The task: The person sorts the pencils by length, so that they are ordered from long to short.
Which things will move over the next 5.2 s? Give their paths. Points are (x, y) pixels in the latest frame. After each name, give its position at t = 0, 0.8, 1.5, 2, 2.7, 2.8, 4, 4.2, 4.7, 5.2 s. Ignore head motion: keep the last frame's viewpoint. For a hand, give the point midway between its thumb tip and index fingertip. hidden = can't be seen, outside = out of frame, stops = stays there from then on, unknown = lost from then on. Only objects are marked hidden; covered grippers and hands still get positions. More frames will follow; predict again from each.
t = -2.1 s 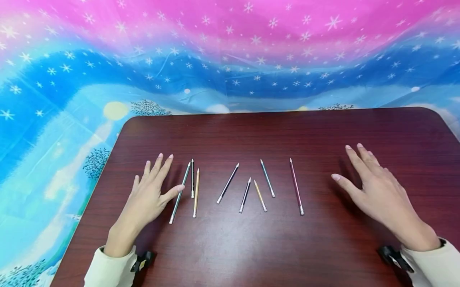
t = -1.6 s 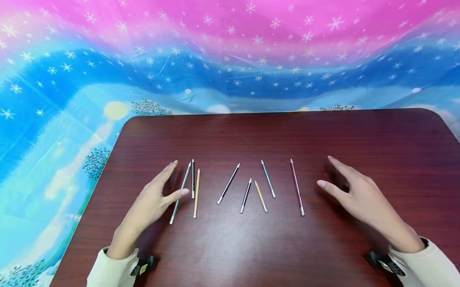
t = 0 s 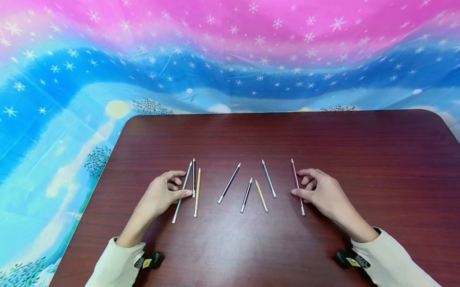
long teal pencil: (183, 192) (183, 193) (183, 193) (183, 193) (180, 190) (180, 189) (174, 172) (170, 163) (170, 148) (171, 138)
dark red pencil: (298, 187) (297, 187) (298, 187) (298, 187) (299, 186) (300, 186) (295, 182) (293, 181) stops
left hand: (191, 183) (191, 184) (190, 184) (188, 183) (183, 182) (182, 182) (176, 164) (171, 156) (172, 139) (173, 131)
right hand: (297, 183) (297, 180) (297, 179) (299, 179) (301, 180) (301, 180) (296, 175) (295, 174) (292, 172) (291, 173)

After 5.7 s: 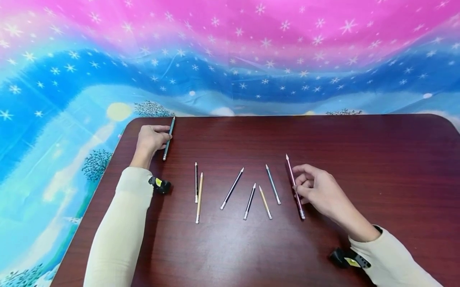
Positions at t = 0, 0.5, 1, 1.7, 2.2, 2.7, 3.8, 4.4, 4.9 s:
dark red pencil: (295, 187) (294, 187) (294, 187) (294, 187) (292, 187) (289, 186) (222, 154) (193, 143) (185, 140)
right hand: (297, 179) (295, 180) (296, 180) (296, 181) (294, 181) (290, 179) (222, 149) (194, 139) (188, 134)

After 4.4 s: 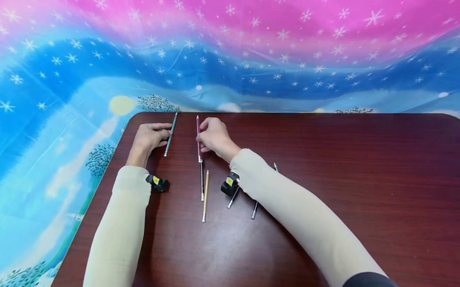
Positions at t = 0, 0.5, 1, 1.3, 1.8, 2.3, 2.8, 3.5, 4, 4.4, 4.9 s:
dark red pencil: (199, 139) (191, 135) (185, 137) (185, 137) (185, 137) (184, 137) (182, 137) stops
right hand: (200, 135) (193, 130) (188, 132) (186, 132) (187, 131) (188, 131) (185, 130) stops

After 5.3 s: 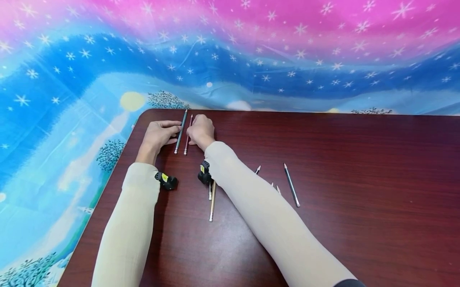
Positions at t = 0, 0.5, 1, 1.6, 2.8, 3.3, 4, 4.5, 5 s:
long dark blue pencil: (258, 169) (258, 169) (258, 169) (258, 169) (258, 169) (258, 169) (247, 185) stops
left hand: (182, 123) (181, 123) (181, 123) (177, 123) (201, 167) (215, 184) (221, 186) (219, 186) (216, 186)
right hand: (192, 129) (193, 129) (191, 130) (190, 128) (237, 153) (252, 175) (254, 180) stops

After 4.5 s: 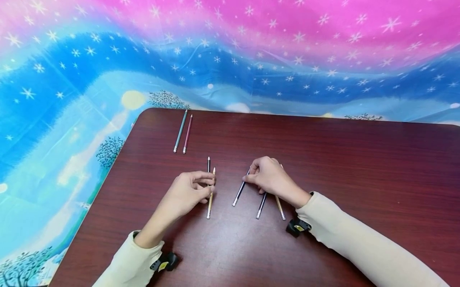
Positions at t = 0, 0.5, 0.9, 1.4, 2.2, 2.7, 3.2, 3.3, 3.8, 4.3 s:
long yellow pencil: (211, 193) (212, 193) (214, 193) (217, 194) (221, 195) (220, 194) (219, 190) (219, 187) (214, 178) (204, 162)
long dark blue pencil: (243, 185) (243, 185) (244, 186) (244, 184) (249, 181) (250, 180) (251, 178) (251, 177) (254, 176) (258, 176)
left hand: (217, 184) (214, 184) (218, 184) (224, 186) (229, 188) (226, 187) (225, 183) (224, 181) (217, 173) (207, 155)

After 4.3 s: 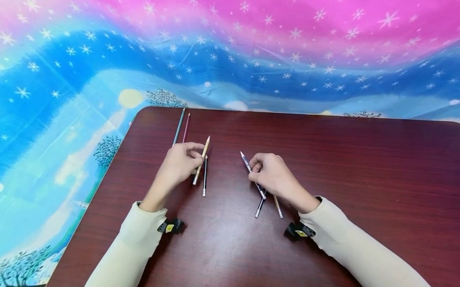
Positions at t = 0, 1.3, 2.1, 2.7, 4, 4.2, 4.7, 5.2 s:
long yellow pencil: (202, 160) (193, 134) stops
long dark blue pencil: (252, 175) (253, 174) (253, 174) (253, 175) (254, 175) (253, 174) (250, 171) (234, 151)
left hand: (205, 153) (195, 128) stops
right hand: (254, 173) (255, 172) (255, 173) (254, 173) (255, 172) (254, 172) (253, 169) (236, 148)

